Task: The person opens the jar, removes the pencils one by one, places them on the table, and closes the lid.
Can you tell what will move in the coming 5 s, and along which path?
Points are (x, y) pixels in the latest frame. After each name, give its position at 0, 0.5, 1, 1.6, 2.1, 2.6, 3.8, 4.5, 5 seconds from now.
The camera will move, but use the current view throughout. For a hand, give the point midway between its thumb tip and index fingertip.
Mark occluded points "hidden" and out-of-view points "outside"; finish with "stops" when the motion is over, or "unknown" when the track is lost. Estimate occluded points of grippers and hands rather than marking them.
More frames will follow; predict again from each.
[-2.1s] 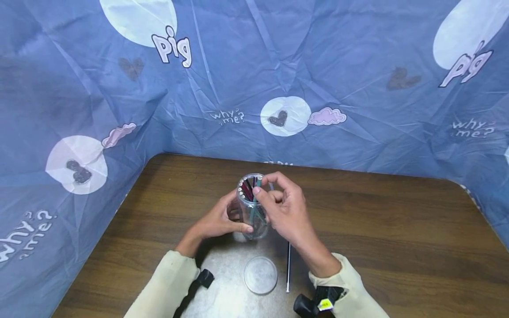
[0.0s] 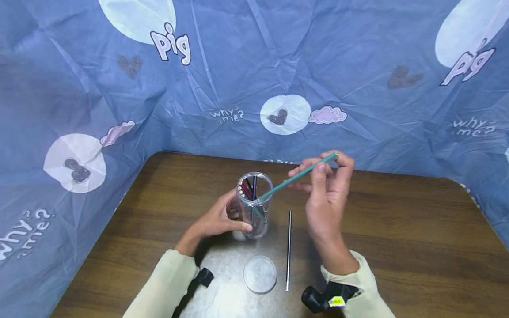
teal pencil: hidden (318, 177) hidden (310, 212) (310, 225) (306, 241) (309, 254) stops
right hand: (315, 159) (333, 158) (315, 161) (306, 171) (302, 181) (298, 200) (299, 216) stops

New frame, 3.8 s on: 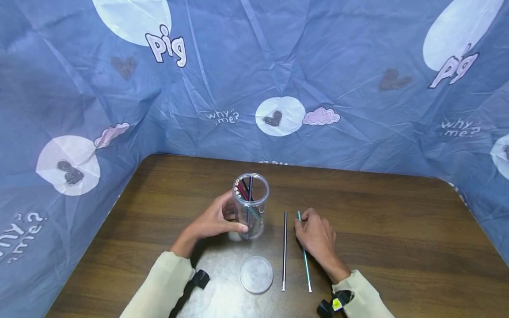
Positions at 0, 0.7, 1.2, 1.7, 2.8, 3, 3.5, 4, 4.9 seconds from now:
right hand: (294, 216) (295, 216) (295, 215) (296, 212) (288, 203) (286, 201) (277, 195) (257, 196) (245, 195)

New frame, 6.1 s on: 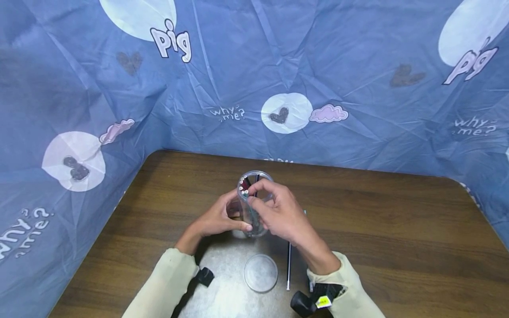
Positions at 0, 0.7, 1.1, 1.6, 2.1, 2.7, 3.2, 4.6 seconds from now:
teal pencil: (252, 209) (256, 209) (257, 198) (268, 191) (273, 187) (285, 184) (305, 184) (318, 197)
right hand: (245, 197) (249, 191) (259, 180) (274, 174) (281, 171) (299, 171) (325, 173) (331, 168)

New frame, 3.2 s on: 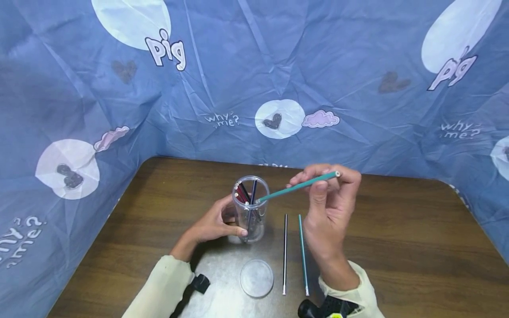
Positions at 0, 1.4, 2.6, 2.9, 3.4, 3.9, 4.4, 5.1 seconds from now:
teal pencil: (297, 187) (311, 204) (329, 251) (326, 255) (321, 256) stops
right hand: (316, 176) (322, 171) (316, 211) (315, 217) (313, 218) (312, 220) stops

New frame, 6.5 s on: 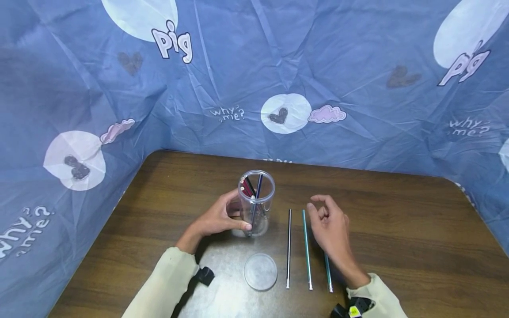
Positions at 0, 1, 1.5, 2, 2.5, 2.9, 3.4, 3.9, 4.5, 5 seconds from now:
teal pencil: hidden hidden hidden hidden (253, 215) (254, 216) (253, 215) (253, 211) (254, 211) (258, 203)
right hand: (305, 200) (273, 190) (262, 190) (255, 197) (253, 198) (251, 199) (251, 199) (252, 197) (253, 195) (259, 189)

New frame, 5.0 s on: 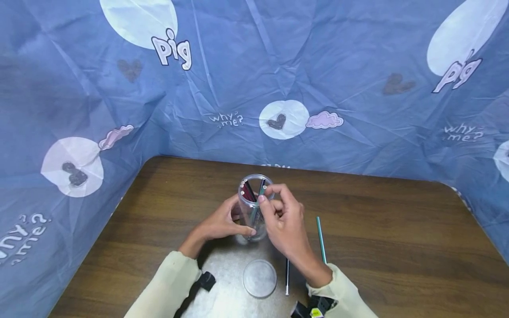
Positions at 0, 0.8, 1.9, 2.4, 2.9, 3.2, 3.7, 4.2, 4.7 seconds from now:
teal pencil: (257, 208) (269, 198) (288, 192) (301, 191) (322, 190) (330, 188) (327, 192) (327, 208) (341, 232)
right hand: (258, 194) (275, 192) (304, 185) (322, 184) (349, 185) (355, 175) (348, 169) (334, 178) (332, 198)

